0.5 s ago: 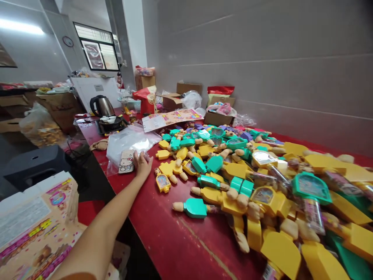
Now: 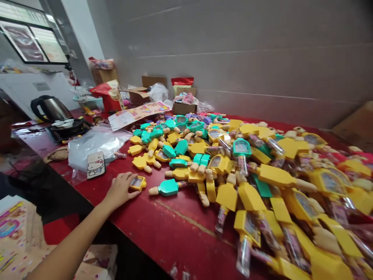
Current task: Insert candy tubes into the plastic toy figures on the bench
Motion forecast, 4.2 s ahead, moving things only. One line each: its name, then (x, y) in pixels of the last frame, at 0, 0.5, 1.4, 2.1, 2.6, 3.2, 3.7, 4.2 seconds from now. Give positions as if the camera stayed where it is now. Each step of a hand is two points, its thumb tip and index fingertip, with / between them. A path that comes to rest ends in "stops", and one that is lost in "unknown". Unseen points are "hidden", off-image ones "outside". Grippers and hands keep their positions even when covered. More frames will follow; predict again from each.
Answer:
yellow popsicle-shaped toy figure: (137, 184) (134, 204) outside outside outside hidden hidden hidden
yellow popsicle-shaped toy figure: hidden hidden hidden hidden hidden (213, 173) (213, 177) outside
left hand: (139, 190)/(138, 176) (142, 197)/(142, 195) outside outside outside/(235, 279) (214, 183)/(221, 185) (209, 178)/(210, 175) outside

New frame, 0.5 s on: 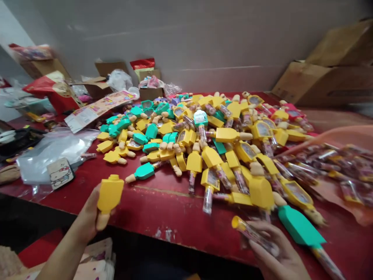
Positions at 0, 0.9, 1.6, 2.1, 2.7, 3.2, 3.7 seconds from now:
yellow popsicle-shaped toy figure: (110, 197) outside outside (199, 241) hidden hidden hidden
clear candy tube with yellow cap: (255, 236) hidden outside (221, 245) hidden hidden hidden
yellow popsicle-shaped toy figure: hidden hidden hidden hidden (179, 148) (177, 150) (198, 249)
left hand: (110, 186)/(116, 186) outside outside (207, 256)/(197, 219) (182, 156)/(188, 156) (173, 153)/(174, 149) (207, 273)/(196, 238)

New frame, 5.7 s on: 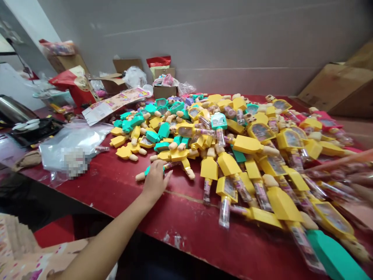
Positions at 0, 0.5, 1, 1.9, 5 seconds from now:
yellow popsicle-shaped toy figure: (178, 155) (174, 145) (200, 279) outside (232, 114)
clear candy tube with yellow cap: hidden hidden outside hidden (236, 128)
left hand: (167, 169)/(166, 163) (172, 150)/(165, 142) outside/(208, 253) outside outside

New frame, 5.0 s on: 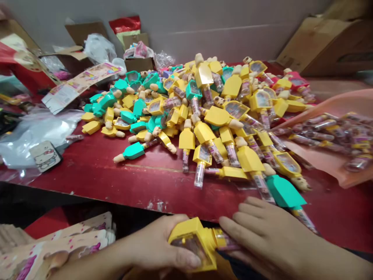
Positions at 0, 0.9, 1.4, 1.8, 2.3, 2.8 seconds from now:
yellow popsicle-shaped toy figure: (192, 244) outside outside outside (180, 278) (182, 275)
clear candy tube with yellow cap: (227, 240) (217, 272) outside outside (207, 273) (217, 279)
left hand: (201, 273)/(198, 244) outside outside outside outside/(180, 278) outside

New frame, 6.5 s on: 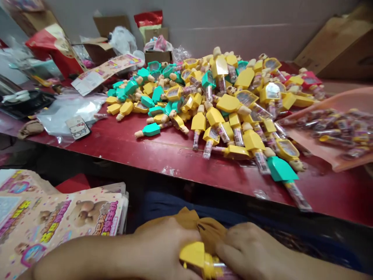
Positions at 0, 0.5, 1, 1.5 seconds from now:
clear candy tube with yellow cap: (221, 270) (223, 262) (224, 252) (214, 218)
yellow popsicle-shaped toy figure: (193, 256) (194, 257) (194, 245) (192, 217)
left hand: outside/(198, 262) outside/(194, 257) (201, 276)/(195, 249) (194, 233)/(190, 223)
right hand: (222, 272)/(223, 264) (212, 274)/(218, 273) (216, 269)/(223, 259) (201, 223)/(211, 233)

